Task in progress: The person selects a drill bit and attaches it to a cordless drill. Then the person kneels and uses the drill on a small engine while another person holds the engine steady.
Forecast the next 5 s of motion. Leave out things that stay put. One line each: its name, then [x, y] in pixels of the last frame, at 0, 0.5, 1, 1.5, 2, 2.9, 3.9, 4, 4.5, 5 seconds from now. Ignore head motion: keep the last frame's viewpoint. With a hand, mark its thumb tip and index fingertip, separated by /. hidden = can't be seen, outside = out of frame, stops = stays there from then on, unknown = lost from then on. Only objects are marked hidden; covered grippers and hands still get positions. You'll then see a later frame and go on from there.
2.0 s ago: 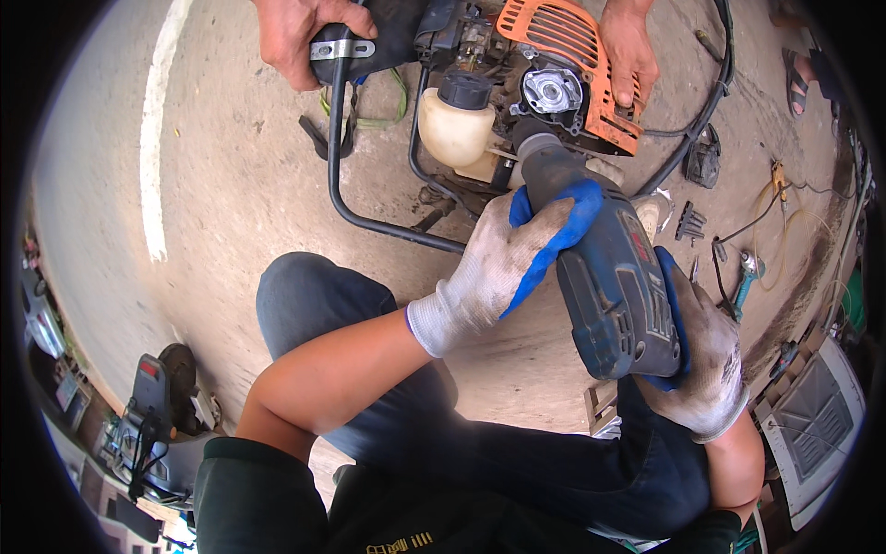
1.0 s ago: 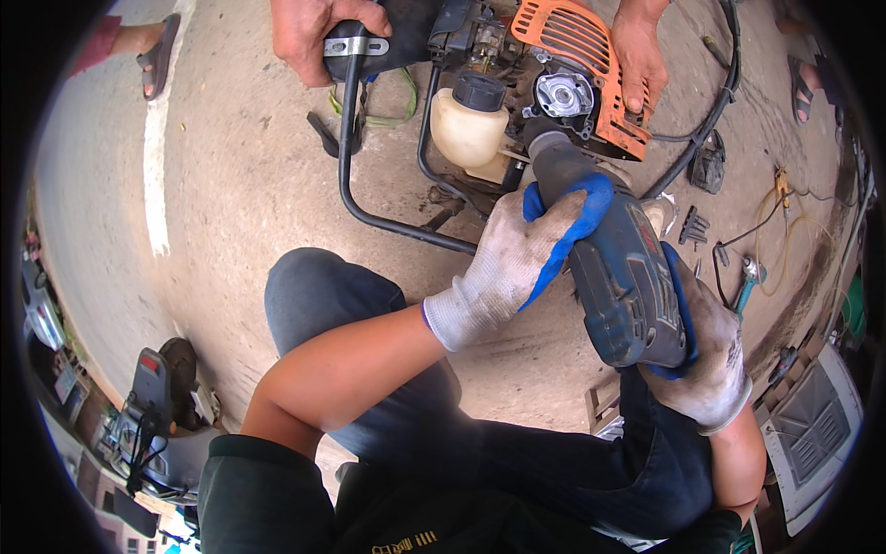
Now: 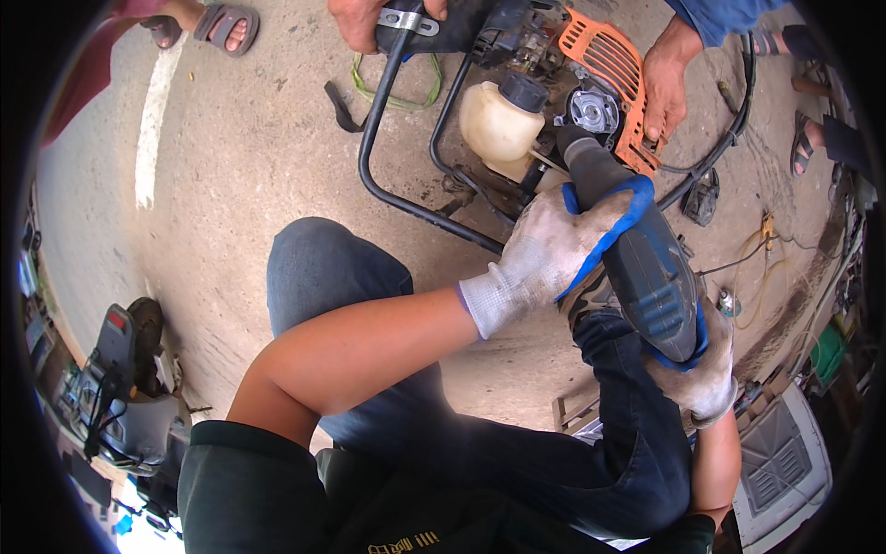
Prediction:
dark blue corded electric drill: [642, 259] [651, 250] [653, 249] [653, 247] [639, 263] [616, 274] [614, 274] [614, 273] [605, 275] [604, 280]
left hand: [607, 231]/[636, 192] [622, 228]/[645, 186] [631, 218]/[642, 174] [614, 209]/[616, 176] [602, 248]/[630, 204] [614, 239]/[607, 226] [597, 241]/[625, 203] [589, 240]/[621, 198] [584, 206]/[598, 200] [574, 218]/[582, 202]
right hand: [651, 352]/[672, 286] [652, 353]/[685, 284] [661, 351]/[674, 299] [663, 347]/[677, 291] [659, 356]/[679, 265] [648, 374]/[671, 267] [645, 366]/[673, 267] [645, 366]/[673, 267] [647, 376]/[666, 270] [640, 370]/[667, 271]

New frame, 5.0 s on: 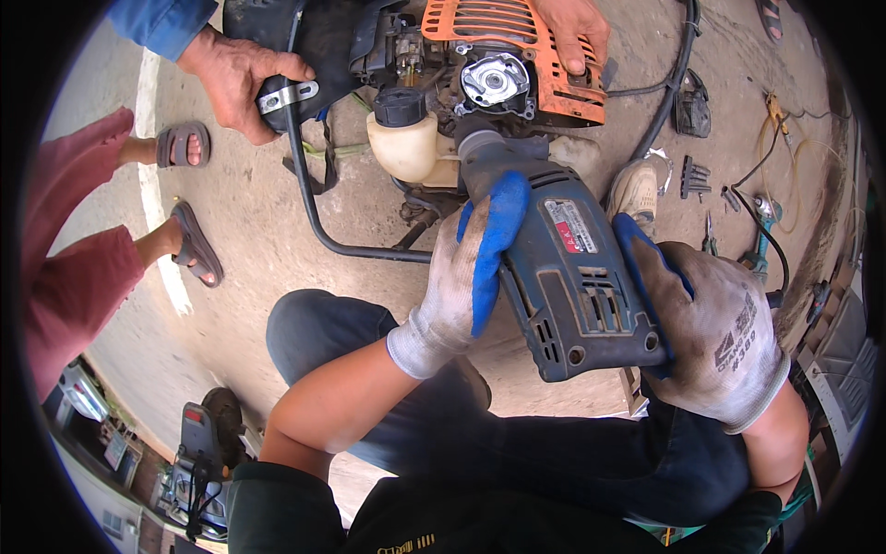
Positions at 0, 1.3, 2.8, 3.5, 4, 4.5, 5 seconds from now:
left hand: [505, 209]/[527, 180] [492, 186]/[548, 190] [493, 198]/[534, 187] [497, 184]/[553, 185] [505, 218]/[526, 185] [506, 187]/[550, 182] [504, 195]/[544, 185]
right hand: [644, 350]/[630, 229] [660, 354]/[643, 230] [655, 354]/[642, 234] [663, 344]/[647, 222] [673, 360]/[652, 222] [659, 344]/[643, 224] [663, 349]/[642, 230]

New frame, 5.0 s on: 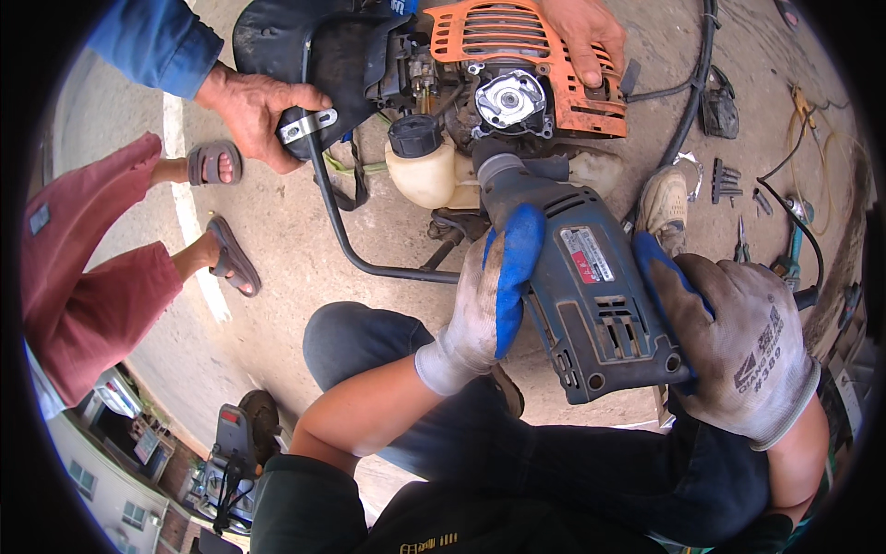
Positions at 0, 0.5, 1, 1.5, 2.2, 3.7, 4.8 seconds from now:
dark blue corded electric drill: [584, 281] [588, 279] [603, 267] [626, 241] [672, 193] [621, 258] [630, 259]
left hand: [521, 222]/[564, 207] [531, 245]/[553, 203] [546, 232]/[559, 194] [580, 245]/[577, 183] [596, 201]/[570, 185] [572, 249]/[569, 198] [565, 262]/[569, 207]
right hand: [679, 375]/[659, 258] [680, 369]/[662, 246] [682, 353]/[666, 230] [684, 343]/[676, 223] [706, 313]/[722, 225] [675, 342]/[671, 236] [696, 361]/[695, 238]

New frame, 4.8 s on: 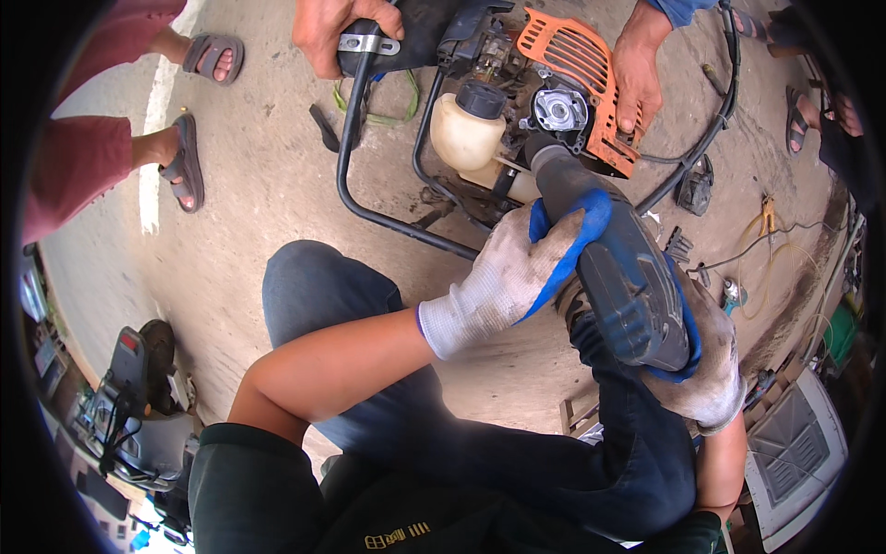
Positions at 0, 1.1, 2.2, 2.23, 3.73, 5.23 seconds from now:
dark blue corded electric drill: [620, 269] [730, 379] [728, 361] [729, 362] [751, 524] hidden
left hand: [560, 257]/[598, 208] [699, 364]/[681, 347] [630, 347]/[601, 341] [636, 347]/[610, 340] outside/[742, 550] unknown
right hand: [650, 367]/[670, 269] [721, 464]/[744, 411] [716, 401]/[732, 382] [717, 401]/[732, 383] unknown

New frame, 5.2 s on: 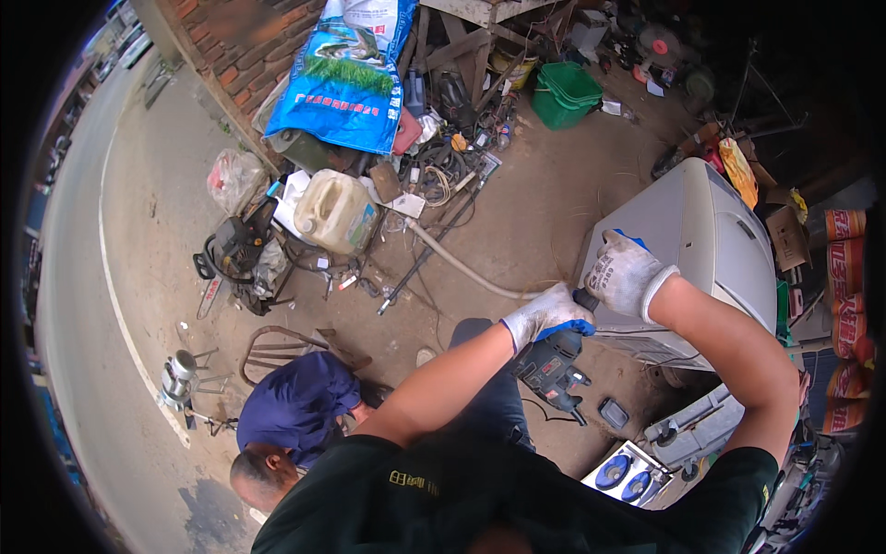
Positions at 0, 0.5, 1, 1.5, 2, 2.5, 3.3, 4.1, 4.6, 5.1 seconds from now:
dark blue corded electric drill: [551, 360] [581, 179] [608, 44] [566, 17] outside [592, 30] [536, 7] outside outside outside
left hand: [585, 331]/[582, 324] [611, 166]/[599, 161] [623, 47]/[621, 44] [563, 23]/[567, 20] [559, 5]/[555, 0] [587, 12]/[585, 7] [574, 132]/[567, 156] [601, 200]/[599, 210] [593, 205]/[588, 248] [559, 7]/[538, 6]
right hand: [607, 292]/[610, 293] [618, 146]/[620, 145] [632, 22]/[619, 23] outside outside [620, 50]/[606, 45] [565, 17]/[551, 7] outside outside outside

